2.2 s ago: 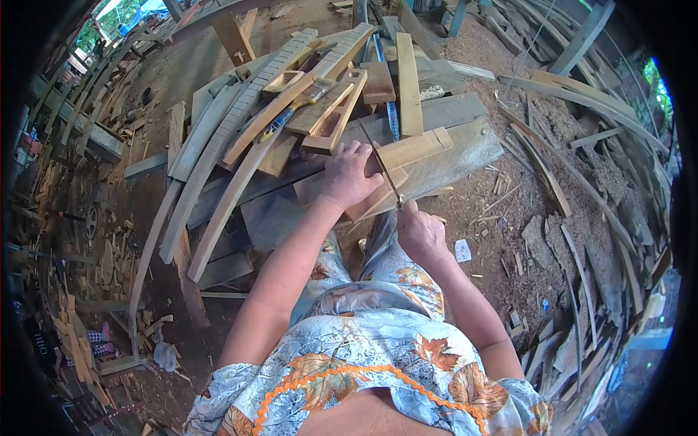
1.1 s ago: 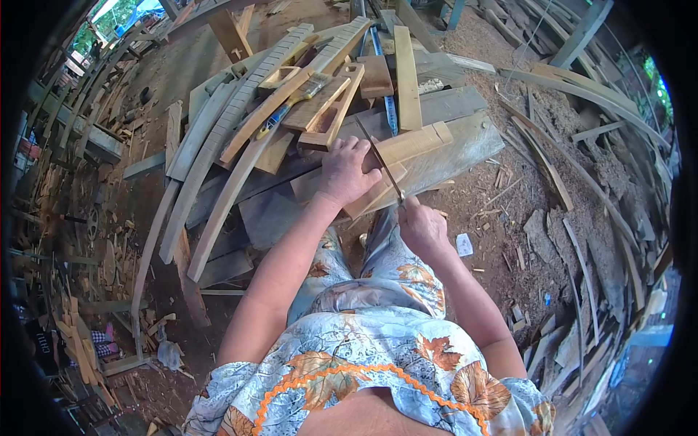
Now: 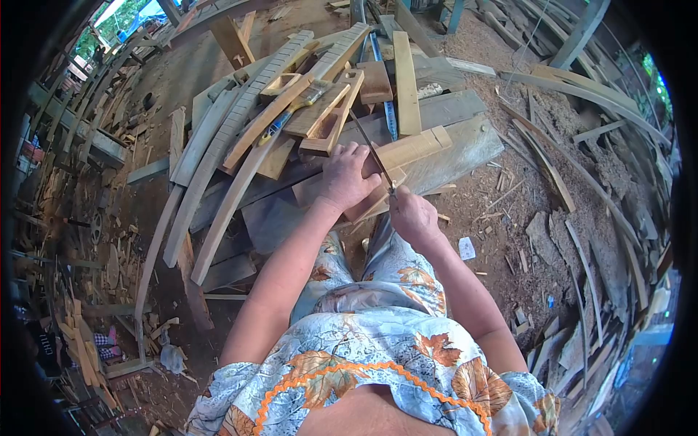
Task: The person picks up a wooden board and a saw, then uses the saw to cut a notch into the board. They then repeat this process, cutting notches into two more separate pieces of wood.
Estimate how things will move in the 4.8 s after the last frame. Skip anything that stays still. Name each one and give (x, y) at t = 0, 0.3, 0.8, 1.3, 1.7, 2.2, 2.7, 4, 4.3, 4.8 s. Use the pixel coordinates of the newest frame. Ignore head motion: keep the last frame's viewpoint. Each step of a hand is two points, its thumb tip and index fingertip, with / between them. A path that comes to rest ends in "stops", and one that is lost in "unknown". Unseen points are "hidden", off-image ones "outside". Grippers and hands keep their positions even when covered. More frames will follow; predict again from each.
hand saw: (373, 152) (377, 158) (375, 155) (375, 153) (376, 156) (373, 151) (374, 154) (385, 170) (373, 152) (374, 152)
right hand: (394, 200)/(400, 202) (400, 209)/(404, 209) (398, 205)/(403, 205) (396, 205)/(402, 205) (397, 206)/(403, 206) (395, 200)/(401, 201) (398, 204)/(401, 203) (408, 222)/(413, 222) (396, 203)/(400, 203) (396, 199)/(401, 200)

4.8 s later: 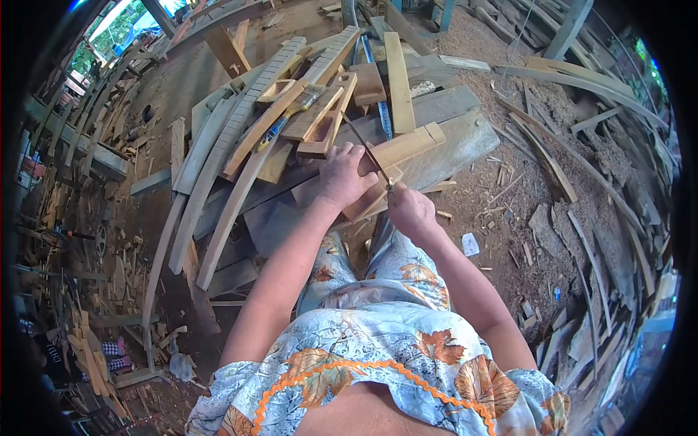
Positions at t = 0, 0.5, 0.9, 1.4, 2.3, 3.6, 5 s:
hand saw: (369, 152) (390, 150) (376, 159) (375, 160) (373, 162) (367, 154) (368, 153)
right hand: (392, 197)/(398, 197) (409, 204)/(418, 207) (399, 207)/(407, 205) (399, 210)/(405, 207) (393, 206)/(404, 205) (388, 196)/(396, 197) (387, 196)/(396, 197)

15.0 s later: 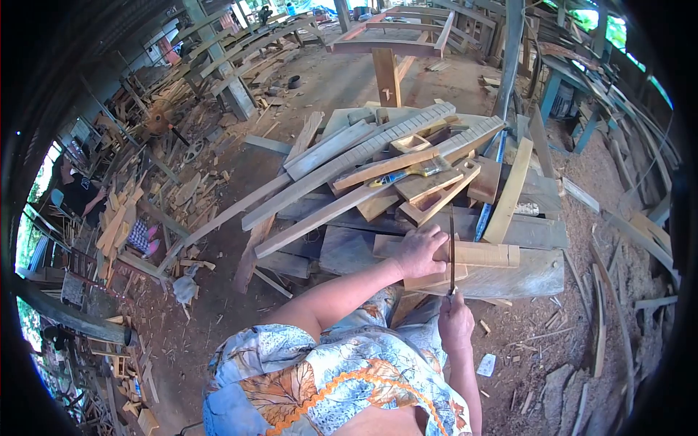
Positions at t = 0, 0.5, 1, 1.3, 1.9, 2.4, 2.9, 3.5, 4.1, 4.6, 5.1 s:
hand saw: (453, 253) (469, 245) (456, 246) (451, 248) (451, 254) (450, 249) (450, 244) (451, 247) (452, 249) stops

